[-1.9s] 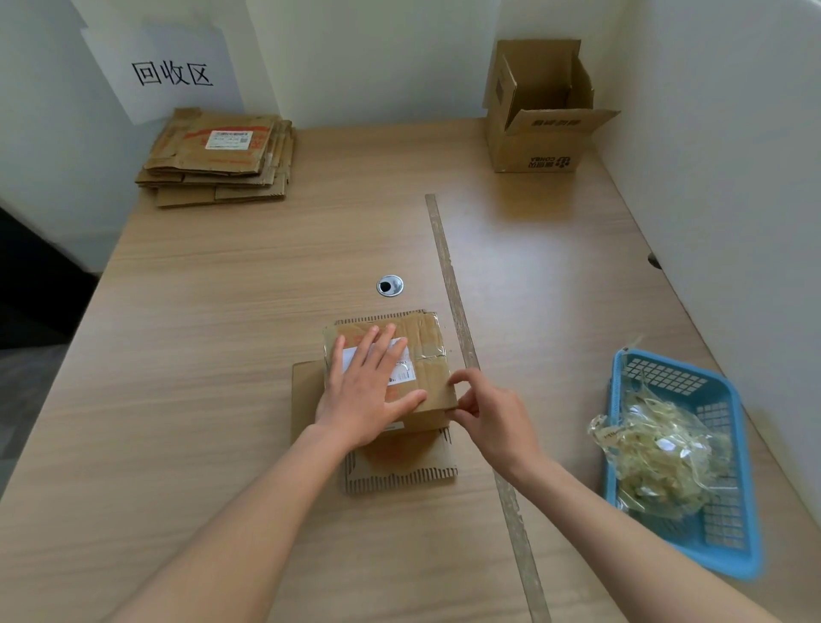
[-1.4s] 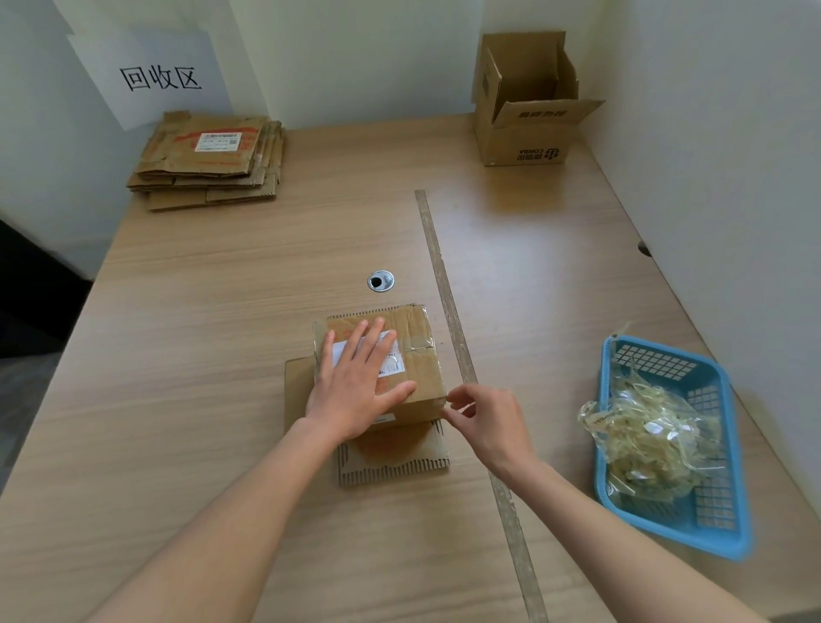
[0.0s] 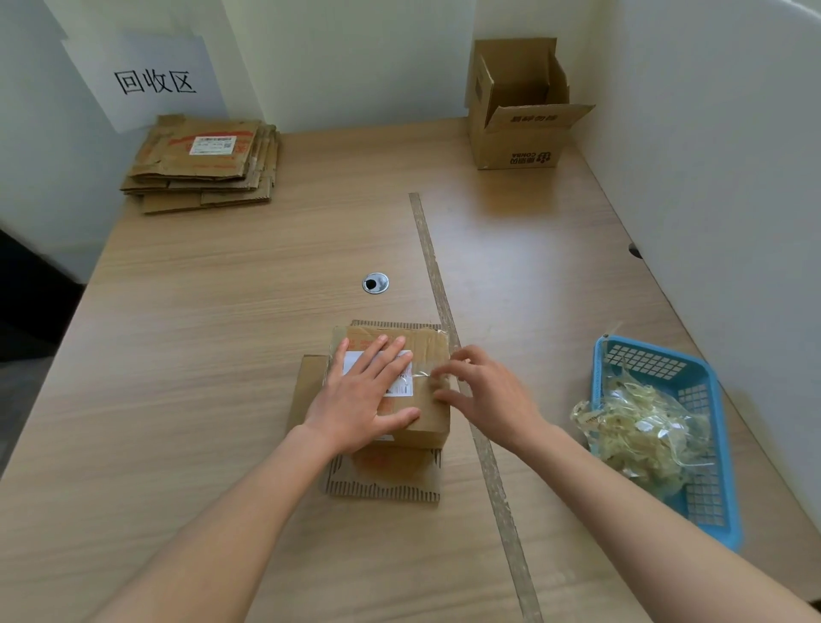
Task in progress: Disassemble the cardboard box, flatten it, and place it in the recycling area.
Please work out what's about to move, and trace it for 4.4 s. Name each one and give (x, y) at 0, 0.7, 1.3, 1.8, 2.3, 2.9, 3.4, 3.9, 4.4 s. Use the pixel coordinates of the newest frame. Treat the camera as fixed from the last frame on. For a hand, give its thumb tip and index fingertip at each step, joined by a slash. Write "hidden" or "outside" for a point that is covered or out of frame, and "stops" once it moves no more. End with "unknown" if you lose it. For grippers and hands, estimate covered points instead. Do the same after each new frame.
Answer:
strip of clear packing tape: (436, 370) (446, 362) (451, 385) (451, 382) (437, 393) (436, 394) (493, 385) (428, 388) (450, 380)
left hand: (416, 406)/(409, 348) (402, 420)/(412, 359) (425, 442)/(419, 357) (406, 437)/(427, 367) (405, 439)/(425, 369) (402, 440)/(421, 371) (402, 443)/(422, 375) (423, 432)/(386, 362) (416, 448)/(380, 358)
right hand: (436, 390)/(434, 370) (456, 366)/(458, 364) (454, 377)/(454, 371) (470, 367)/(457, 372) (441, 420)/(437, 387) (437, 406)/(438, 388) (510, 375)/(513, 375) (440, 397)/(428, 389) (467, 379)/(458, 380)

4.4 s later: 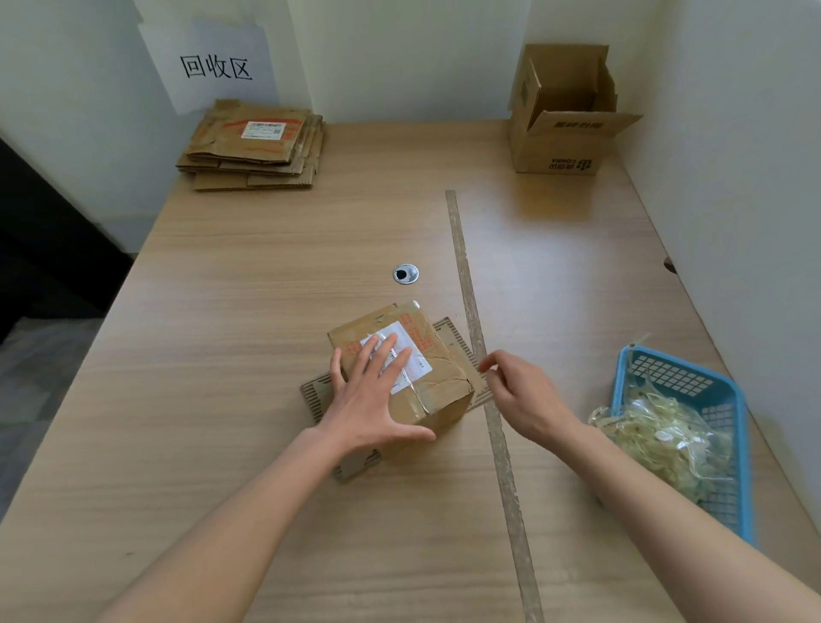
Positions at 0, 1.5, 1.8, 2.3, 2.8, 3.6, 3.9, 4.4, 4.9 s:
small cardboard box with red print: (402, 379) (417, 402) (408, 402) (408, 403) (411, 403) (403, 436) (399, 444) (402, 439) (384, 409)
strip of clear packing tape: (472, 372) (449, 398) (423, 421) (413, 428) (421, 423) (410, 415) (392, 417) (465, 374) (468, 367)
left hand: (436, 431)/(408, 343) (396, 467)/(428, 372) (399, 476)/(415, 373) (444, 437)/(377, 362) (441, 443)/(391, 357) (424, 455)/(401, 357) (420, 473)/(386, 360) (405, 476)/(394, 367) (372, 434)/(391, 341)
right hand: (490, 371)/(481, 371) (461, 384)/(464, 384) (436, 416)/(436, 419) (420, 431)/(423, 429) (436, 419)/(442, 416) (428, 421)/(400, 400) (391, 413)/(385, 407) (480, 364)/(483, 377) (516, 371)/(490, 357)

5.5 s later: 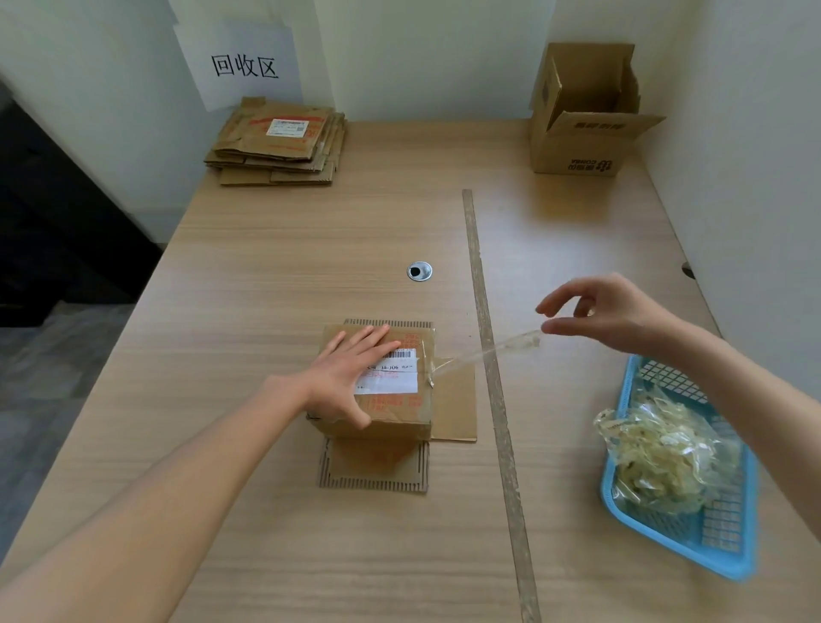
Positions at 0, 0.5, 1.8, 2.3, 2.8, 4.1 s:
small cardboard box with red print: (386, 398) (385, 400) (392, 401) (391, 405) (404, 407) (432, 413)
strip of clear packing tape: (490, 351) (428, 372) (438, 381) (448, 381) (473, 368) (667, 447)
left hand: (368, 420)/(395, 337) (410, 417)/(403, 343) (410, 421)/(416, 348) (402, 427)/(416, 350) (454, 417)/(424, 338) (474, 427)/(462, 353)
right hand: (546, 325)/(541, 313) (426, 415)/(403, 383) (427, 444)/(434, 423) (452, 407)/(471, 397) (455, 387)/(457, 358) (670, 453)/(680, 448)

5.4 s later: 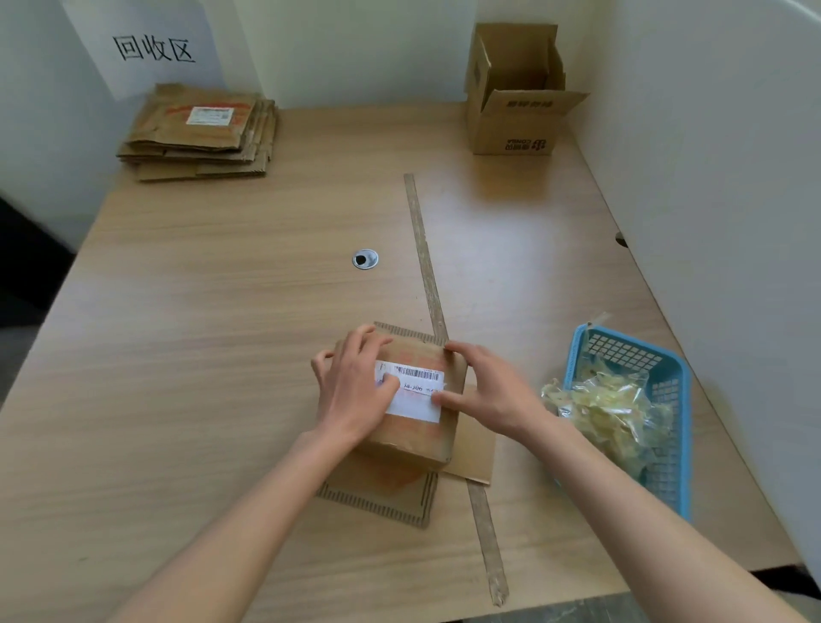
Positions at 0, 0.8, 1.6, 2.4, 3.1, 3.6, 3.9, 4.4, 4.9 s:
small cardboard box with red print: (403, 414) (403, 408) (377, 274) (406, 367) (406, 362) (412, 365) (406, 378) (193, 314) outside
left hand: (390, 372)/(389, 336) (408, 383)/(332, 323) (283, 277)/(277, 222) (393, 378)/(391, 347) (401, 353)/(392, 316) (377, 382)/(344, 344) (369, 394)/(323, 349) (158, 341)/(68, 282) outside
right hand: (433, 394)/(447, 341) (431, 364)/(473, 311) (486, 289)/(459, 219) (406, 392)/(414, 356) (414, 368)/(423, 334) (441, 388)/(463, 351) (442, 382)/(460, 342) (242, 317)/(267, 253) outside

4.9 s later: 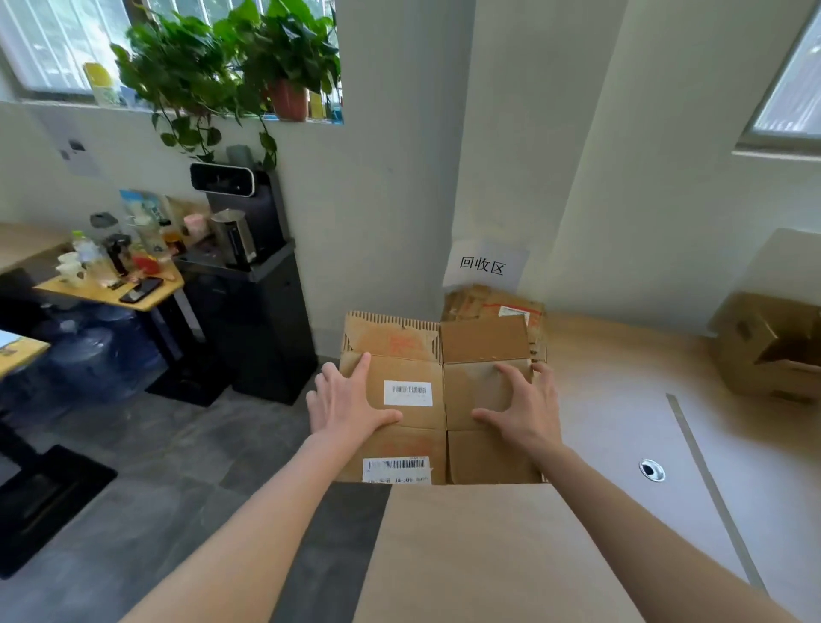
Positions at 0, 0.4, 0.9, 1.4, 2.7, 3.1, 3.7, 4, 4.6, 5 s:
small cardboard box with red print: (439, 401) (395, 323) (410, 281) (446, 288) (491, 322) (492, 317) stops
left hand: (406, 407)/(363, 346) (364, 323)/(338, 274) (381, 278)/(369, 240) (418, 282)/(415, 254) (490, 316)/(491, 303) (494, 308)/(495, 295) (469, 293)/(472, 275) (488, 285)/(494, 261) (726, 423)/(708, 360) outside
right hand: (471, 411)/(499, 363) (419, 331)/(449, 297) (429, 289)/(459, 266) (460, 294)/(489, 278) (506, 307)/(519, 301) (506, 302)/(520, 296) (503, 317)/(532, 306) (534, 312)/(572, 296) outside outside

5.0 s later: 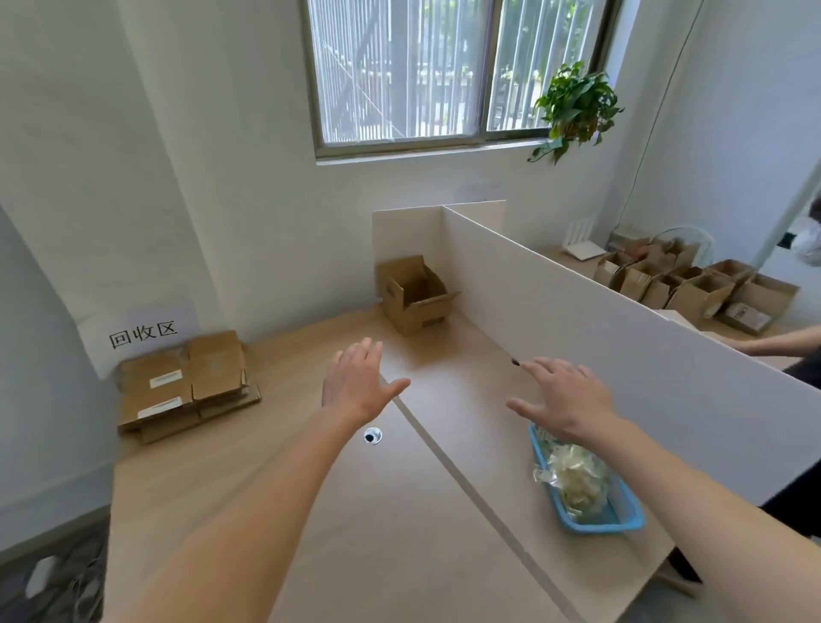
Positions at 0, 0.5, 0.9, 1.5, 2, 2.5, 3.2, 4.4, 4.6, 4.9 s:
CONBA cardboard box with black print: (414, 294) (414, 294) (414, 294) (416, 304) (423, 310) (437, 407) (428, 523) (432, 536) (439, 539) (442, 538)
strip of clear packing tape: hidden hidden hidden hidden hidden hidden (465, 476) (486, 457) (472, 467) (481, 494)
left hand: (407, 373)/(377, 337) (426, 328)/(400, 310) (415, 334)/(393, 323) (422, 330)/(402, 327) (431, 335)/(397, 321) (431, 382)/(387, 364) (458, 513)/(425, 478) (468, 508)/(425, 491) (474, 515)/(433, 495) (475, 519)/(436, 493)
right hand: (507, 397)/(521, 359) (482, 329)/(488, 310) (458, 330)/(462, 318) (435, 320)/(442, 310) (451, 328)/(459, 306) (466, 361)/(474, 337) (478, 504)/(463, 465) (490, 450)/(495, 453) (480, 489)/(467, 469) (487, 495)/(490, 493)

